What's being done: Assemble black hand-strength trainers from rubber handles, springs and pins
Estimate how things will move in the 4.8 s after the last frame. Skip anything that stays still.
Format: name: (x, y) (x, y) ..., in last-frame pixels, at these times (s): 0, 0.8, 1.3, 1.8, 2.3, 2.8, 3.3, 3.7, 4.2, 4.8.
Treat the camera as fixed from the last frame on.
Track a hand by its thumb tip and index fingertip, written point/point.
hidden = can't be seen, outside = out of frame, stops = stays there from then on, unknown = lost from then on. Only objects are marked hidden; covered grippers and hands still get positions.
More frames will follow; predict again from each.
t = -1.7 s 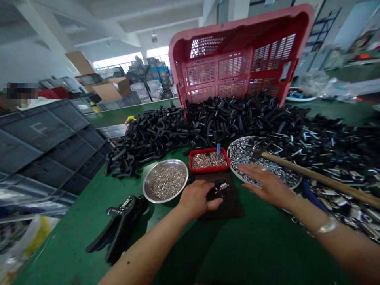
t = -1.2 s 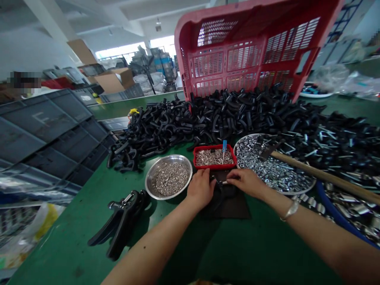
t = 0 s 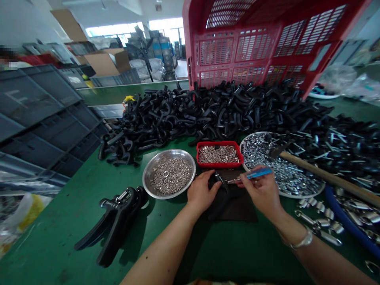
black hand gripper with spring: (222, 191) (221, 190) (222, 189) (222, 189) (222, 189) (225, 190) (225, 190) (220, 202) (221, 191) (221, 191)
blue-handled pin tool: (251, 176) (238, 179) (227, 146) (217, 150) stops
left hand: (219, 182)/(214, 170) (218, 182)/(214, 170) (180, 178)/(178, 174) (173, 170)/(173, 169) (176, 167)/(176, 166) (215, 184)/(214, 183) (215, 183)/(215, 182) (224, 185)/(221, 187) (205, 168)/(205, 171) (188, 168)/(188, 167)
right hand: (240, 176)/(251, 170) (231, 182)/(236, 177) (226, 148)/(232, 147) (180, 167)/(181, 167) (222, 169)/(220, 169) (239, 177)/(236, 177) (243, 181)/(239, 182) (223, 184)/(218, 183) (226, 184)/(223, 185) (229, 186)/(227, 186)

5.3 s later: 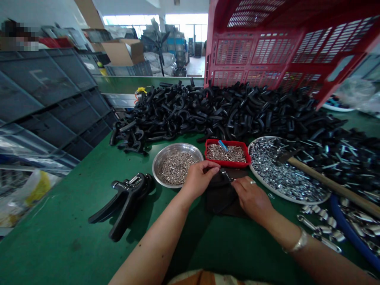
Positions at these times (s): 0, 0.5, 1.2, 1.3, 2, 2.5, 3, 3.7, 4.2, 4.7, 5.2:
black hand gripper with spring: (227, 187) (230, 192) (228, 192) (228, 191) (230, 189) (232, 189) (231, 190) (230, 189) (124, 192) (126, 183) (126, 183)
wooden-handled hammer: (327, 180) (327, 180) (327, 180) (327, 180) (342, 189) (333, 201) (318, 204) (304, 196) (330, 186) (349, 178) (349, 178)
left hand: (217, 169)/(219, 168) (233, 180)/(233, 180) (232, 184)/(232, 184) (232, 186)/(234, 184) (239, 206)/(238, 188) (235, 204)/(237, 187) (232, 204)/(232, 180) (233, 204)/(228, 178) (127, 198)/(113, 187) unknown
right hand: (239, 188)/(230, 185) (243, 199)/(234, 188) (244, 201)/(234, 190) (263, 194)/(255, 181) (342, 204)/(338, 189) (331, 230)/(330, 202) (333, 238)/(337, 205) (314, 219)/(307, 191) unknown

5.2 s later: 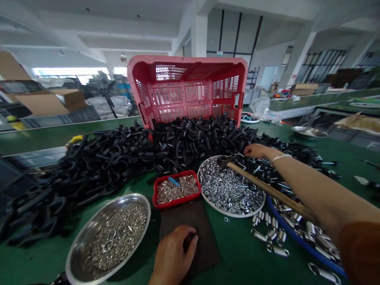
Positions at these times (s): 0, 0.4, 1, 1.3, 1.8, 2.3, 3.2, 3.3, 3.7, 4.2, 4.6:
wooden-handled hammer: (259, 183) (259, 183) (256, 185) (256, 184) (270, 187) stops
steel coil spring: hidden hidden hidden hidden hidden (263, 204) (240, 210) (238, 212) (226, 218) (228, 221) (227, 211)
left hand: (192, 237)/(195, 233) (193, 241)/(196, 235) (195, 246)/(195, 237) (194, 247)/(194, 238) (216, 226)/(217, 217) (229, 196)/(229, 196) (226, 206)/(224, 209) (225, 208)/(222, 210) (221, 216)/(218, 218) (219, 215)/(216, 220) (222, 218)/(219, 220)
right hand: (245, 156)/(245, 157) (246, 164)/(245, 161) (267, 194)/(264, 194) (265, 193)/(264, 191) (257, 202)/(262, 202) (256, 203)/(261, 200) (231, 216)/(232, 203) (228, 218)/(229, 204) (220, 225)/(221, 214) (226, 223)/(219, 215) (226, 212)/(225, 210)

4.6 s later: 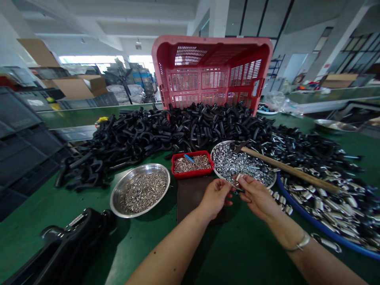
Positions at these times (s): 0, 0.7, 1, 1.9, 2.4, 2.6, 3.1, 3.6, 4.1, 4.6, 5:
steel coil spring: (240, 178) (239, 179) (240, 178) (250, 173) (248, 177) (252, 170) (225, 175) (220, 174) (221, 178) (223, 184) (212, 178)
black rubber gripper handle: hidden hidden hidden hidden (175, 141) (207, 173) (215, 198) (207, 195) (208, 199) (209, 206) (205, 195)
left hand: (234, 183)/(231, 186) (235, 183)/(231, 187) (235, 183)/(230, 187) (183, 152)/(182, 150) (180, 146)/(179, 144) (216, 171)/(214, 168) (225, 189)/(221, 190) (220, 188)/(217, 191) (225, 198)/(221, 195) (222, 200)/(223, 197) (207, 178)/(214, 183)
right hand: (239, 178)/(237, 178) (240, 177)/(238, 180) (242, 176)/(239, 179) (247, 176)/(250, 171) (246, 182)/(247, 174) (249, 174)/(251, 167) (223, 181)/(224, 174) (217, 179)/(218, 173) (217, 181)/(218, 182) (221, 178)/(223, 182) (235, 161)/(235, 163)

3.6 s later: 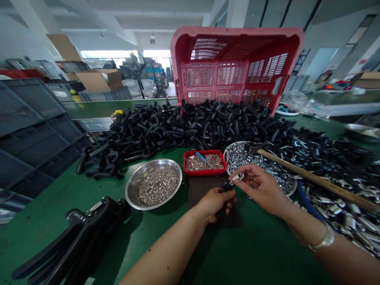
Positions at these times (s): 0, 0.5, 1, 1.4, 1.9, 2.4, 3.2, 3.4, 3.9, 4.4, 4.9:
steel coil spring: (239, 177) (238, 181) (239, 188) (226, 180) (221, 180) (218, 178) (222, 176) (224, 176) (221, 177) (220, 171) (212, 170)
black rubber gripper handle: (221, 196) (223, 201) (223, 209) (218, 197) (218, 200) (218, 200) (215, 198) (215, 195) (213, 196) (215, 195) (212, 194)
black rubber gripper handle: hidden hidden hidden hidden hidden hidden (218, 211) (220, 199) (218, 199) (231, 186) (227, 184)
left hand: (236, 191)/(231, 194) (242, 202)/(237, 199) (240, 205)/(239, 201) (222, 179)/(230, 185) (223, 180)/(225, 184) (222, 178)/(225, 183) (213, 176)/(225, 190) (211, 181)/(224, 196) (209, 182)/(221, 197) (220, 179)/(225, 187) (223, 175)/(222, 180)
right hand: (236, 182)/(236, 175) (234, 184)/(234, 184) (238, 181)/(238, 185) (252, 164)/(251, 166) (227, 183)/(224, 180) (278, 152)/(278, 151) (231, 198)/(218, 195) (235, 219)/(215, 209) (227, 214)/(218, 207) (230, 191)/(233, 185) (228, 181)/(230, 192)

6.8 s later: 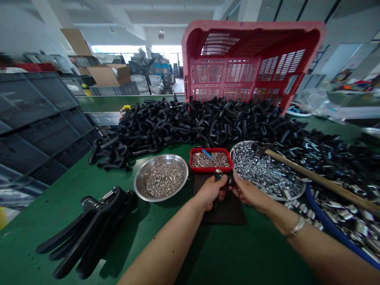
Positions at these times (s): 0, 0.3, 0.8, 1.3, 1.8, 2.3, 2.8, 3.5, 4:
wooden-handled hammer: (309, 173) (309, 173) (309, 173) (308, 170) (305, 168) (295, 186) (282, 196) (280, 197) hidden
steel coil spring: (218, 172) (223, 172) (227, 181) (232, 190) stops
black rubber gripper handle: (216, 192) (221, 186) (228, 195) (224, 186) (225, 185) (225, 185) (225, 185) (232, 189) (224, 186)
black rubber gripper handle: (232, 181) (231, 184) (228, 199) (221, 195) stops
left hand: (230, 175)/(226, 180) (239, 184)/(233, 186) (232, 213)/(221, 189) (220, 182)/(211, 170) (210, 160)/(208, 159) (223, 172)/(221, 174) (229, 180)/(224, 180) (231, 186)/(225, 183) (228, 203)/(218, 183)
right hand: (234, 176)/(233, 192) (237, 180)/(238, 199) (234, 191)/(227, 185) (286, 169)/(289, 166) (298, 171)/(302, 164) (292, 190)/(286, 177) (276, 193)/(272, 184) (273, 196)/(268, 185) unknown

